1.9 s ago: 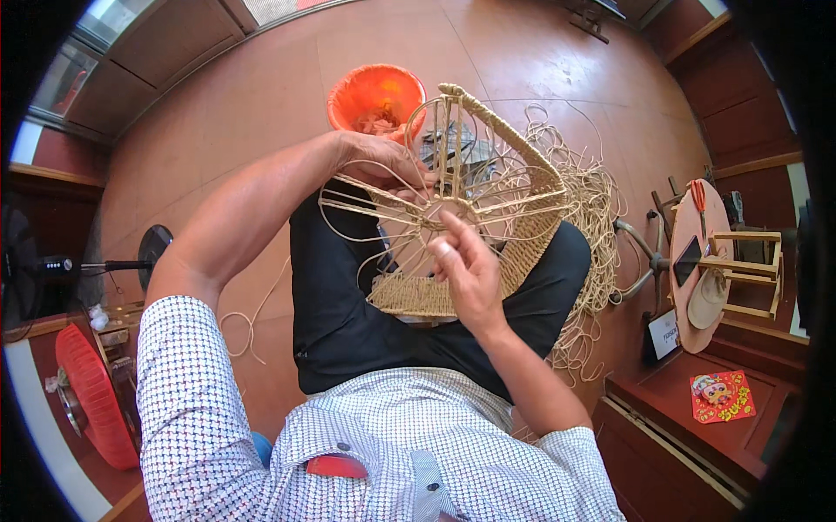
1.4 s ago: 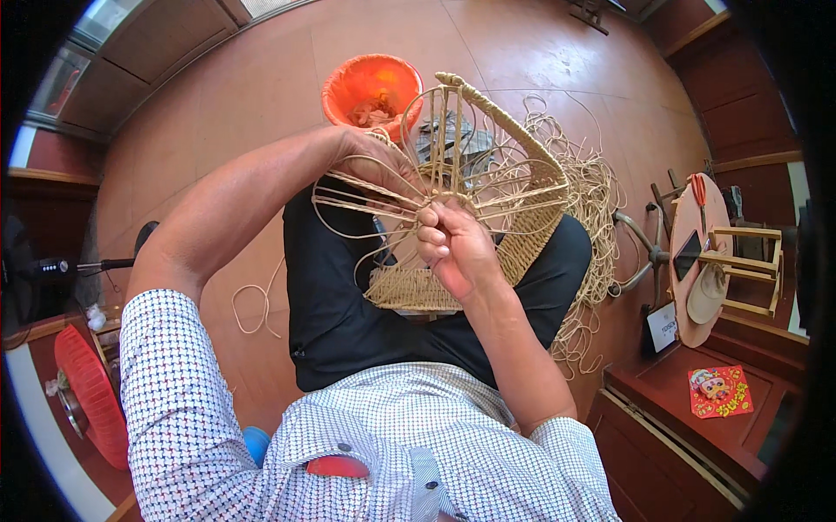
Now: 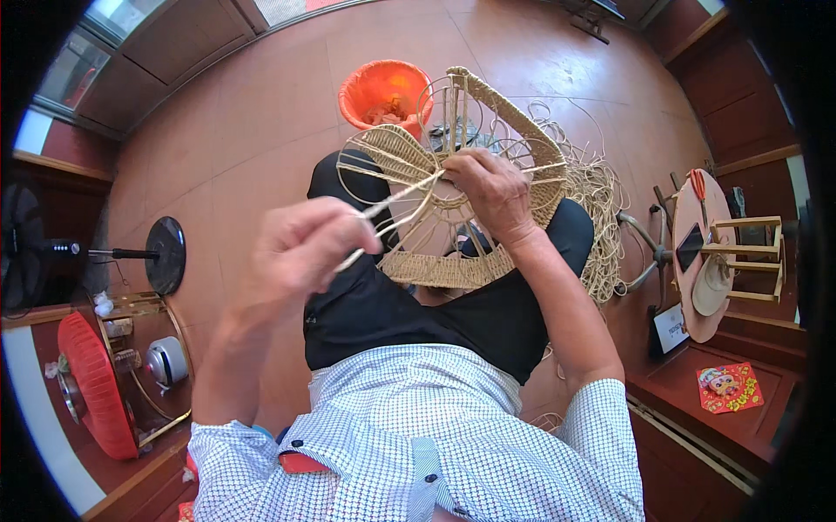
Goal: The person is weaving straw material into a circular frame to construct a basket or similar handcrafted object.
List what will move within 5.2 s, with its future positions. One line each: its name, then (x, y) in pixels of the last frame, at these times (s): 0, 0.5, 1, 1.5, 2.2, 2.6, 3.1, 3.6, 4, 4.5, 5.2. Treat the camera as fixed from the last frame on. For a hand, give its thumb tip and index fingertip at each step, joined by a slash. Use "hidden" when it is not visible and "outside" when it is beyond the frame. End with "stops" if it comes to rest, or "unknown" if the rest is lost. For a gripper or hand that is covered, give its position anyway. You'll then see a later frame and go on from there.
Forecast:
partly woven basket frame: (451, 193) (443, 191) (465, 192) (449, 188) (453, 190) (458, 183) (457, 177) (462, 188) (459, 182) (457, 186) (461, 189)
long straw cord strand: (389, 205) (199, 149) (254, 214) (416, 146) (412, 124) (256, 278) (253, 278) (248, 290) (247, 281) (249, 286) (253, 285)
right hand: (454, 172)/(454, 163) (448, 161)/(454, 159) (468, 163)/(472, 162) (457, 164)/(458, 158) (458, 166)/(456, 157) (461, 171)/(454, 160) (452, 170)/(457, 159) (449, 167)/(453, 160) (450, 165)/(451, 156) (454, 167)/(452, 159) (459, 172)/(462, 167)

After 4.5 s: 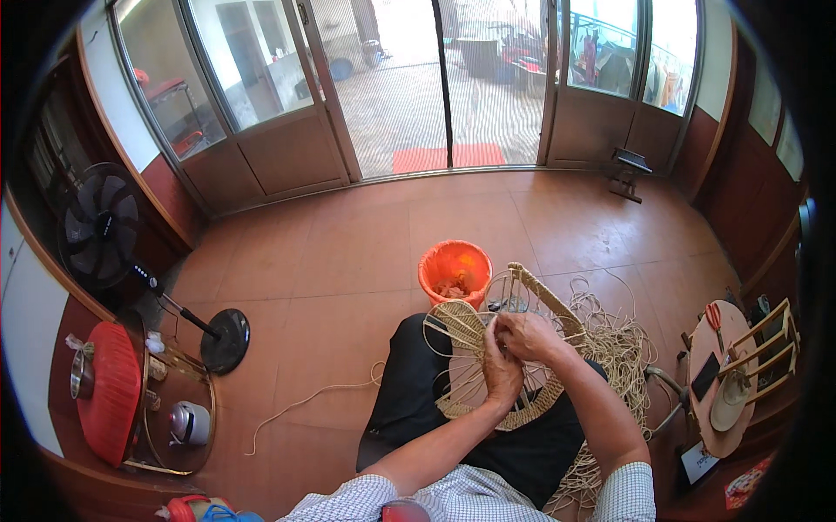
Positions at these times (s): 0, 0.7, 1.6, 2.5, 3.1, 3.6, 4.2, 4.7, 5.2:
long straw cord strand: (317, 391) (325, 391) (492, 360) (341, 320) (277, 307) (370, 315) (464, 292) (480, 352) (336, 369)
left hand: (514, 339)/(497, 314) (504, 347)/(497, 323) (493, 376)/(496, 384) (185, 272)/(200, 266) (60, 236)/(69, 248) (298, 271)/(296, 272) (479, 316)/(485, 309) (482, 366)/(488, 364) (512, 366)/(499, 339)

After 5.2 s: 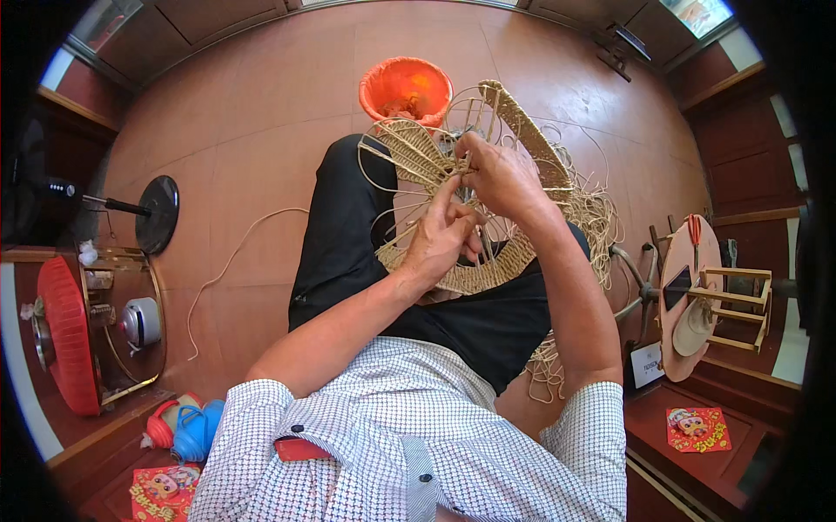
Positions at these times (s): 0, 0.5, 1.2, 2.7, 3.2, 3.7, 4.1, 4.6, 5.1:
long straw cord strand: (255, 224) (259, 227) (298, 184) (446, 128) (443, 116) (425, 85) (446, 154) (306, 109) (360, 140)
left hand: (476, 216)/(459, 179) (452, 193)/(450, 209) (136, 197)/(156, 210) (444, 108)/(434, 109) (432, 117)/(425, 105) (441, 127)/(436, 112) (435, 180)/(438, 170) (207, 108)/(214, 103) (295, 132)/(300, 124)
right hand: (466, 173)/(466, 153) (472, 181)/(470, 165) (449, 171)/(467, 160) (459, 166)/(463, 162) (460, 172)/(460, 165) (461, 174)/(460, 166) (461, 178)/(460, 165) (451, 166)/(462, 168) (448, 162)/(461, 166)

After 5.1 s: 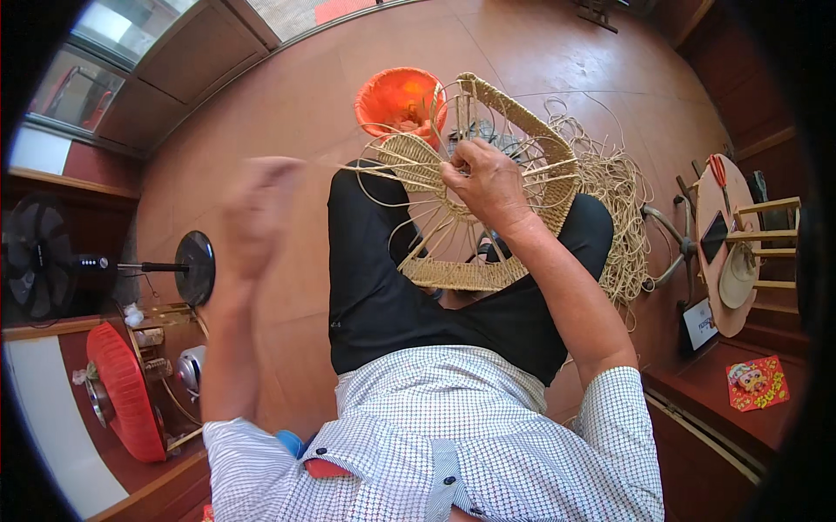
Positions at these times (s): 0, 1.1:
long straw cord strand: (353, 167) (422, 128)
left hand: (289, 176)/(293, 167) (390, 154)/(398, 153)

